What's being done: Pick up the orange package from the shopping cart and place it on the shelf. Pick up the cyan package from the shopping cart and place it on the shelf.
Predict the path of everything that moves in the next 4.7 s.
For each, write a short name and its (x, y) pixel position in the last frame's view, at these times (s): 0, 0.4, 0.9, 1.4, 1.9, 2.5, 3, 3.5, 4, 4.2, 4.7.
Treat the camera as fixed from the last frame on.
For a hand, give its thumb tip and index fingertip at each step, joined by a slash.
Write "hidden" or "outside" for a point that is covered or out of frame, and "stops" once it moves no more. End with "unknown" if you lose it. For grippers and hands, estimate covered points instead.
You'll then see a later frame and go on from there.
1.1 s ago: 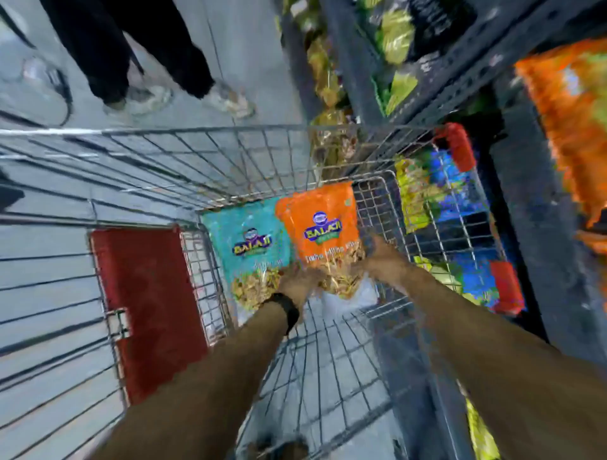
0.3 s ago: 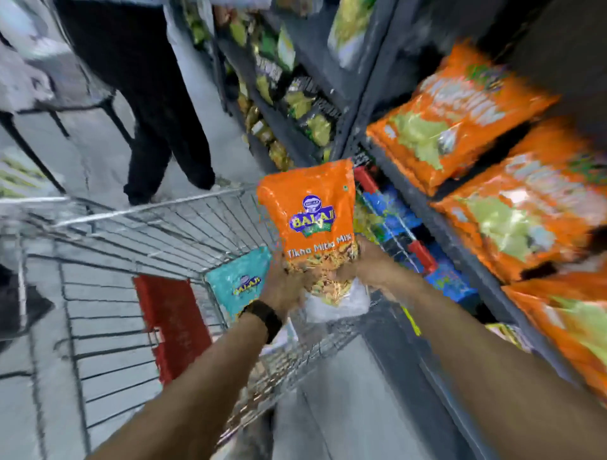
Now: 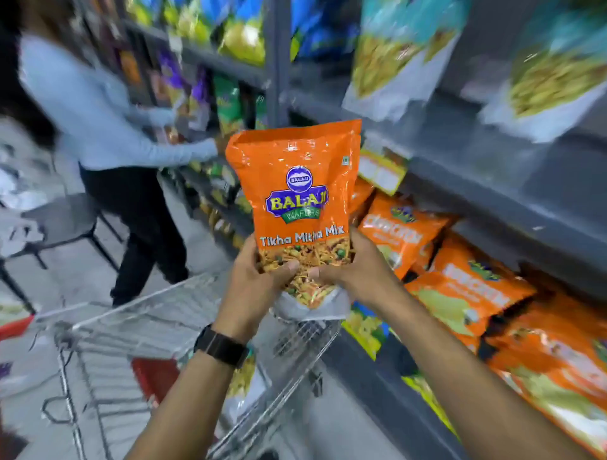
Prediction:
orange Balaji Tikha Mitha Mix pouch: (300, 220) outside outside outside stops
cyan Balaji Khatta Mitha Mix pouch: (239, 381) (239, 381) (239, 381) (239, 381) (239, 381) (239, 381) (229, 364) (228, 346) (293, 207) (400, 85) (563, 34)
left hand: (298, 267)/(286, 235) outside outside outside (343, 211)/(340, 179) (220, 359)/(212, 351) (235, 381)/(230, 380) (238, 354)/(224, 362) (301, 248)/(285, 230) (392, 149)/(370, 121) (526, 84)/(520, 48)
right hand: (308, 277)/(320, 236) outside outside outside (384, 219)/(388, 174) (249, 351)/(252, 331) (244, 372)/(255, 359) (246, 361)/(249, 343) (318, 255)/(326, 221) (411, 172)/(433, 130) (532, 108)/(588, 64)

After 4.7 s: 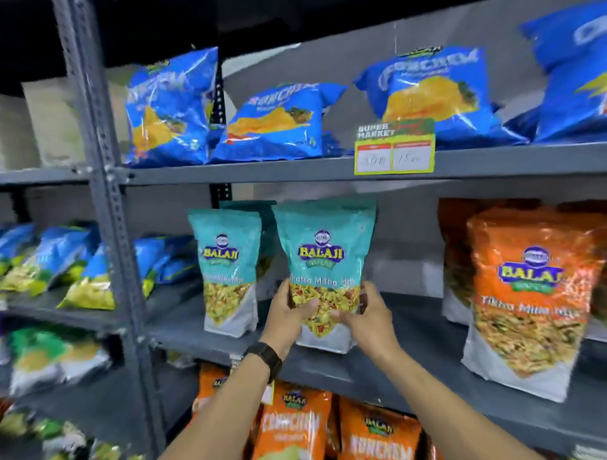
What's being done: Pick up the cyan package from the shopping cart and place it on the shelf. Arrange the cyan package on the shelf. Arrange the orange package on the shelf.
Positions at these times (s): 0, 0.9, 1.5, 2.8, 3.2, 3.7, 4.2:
orange Balaji Tikha Mitha Mix pouch: (529, 302) (529, 302) (529, 302) (529, 302) (529, 302) (514, 295) (507, 300)
cyan Balaji Khatta Mitha Mix pouch: (324, 275) (319, 275) (315, 278) (307, 277) stops
cyan Balaji Khatta Mitha Mix pouch: (227, 272) (211, 267) (215, 271) (231, 270) (228, 288) stops
left hand: (321, 303)/(309, 280) (247, 323)/(193, 278) (248, 321)/(199, 283) (239, 321)/(192, 281) (299, 318)/(288, 288) outside/(475, 292) outside/(493, 308)
right hand: (331, 318)/(344, 287) (283, 319)/(356, 283) (283, 325)/(343, 287) (267, 324)/(337, 289) (384, 323)/(435, 278) outside outside

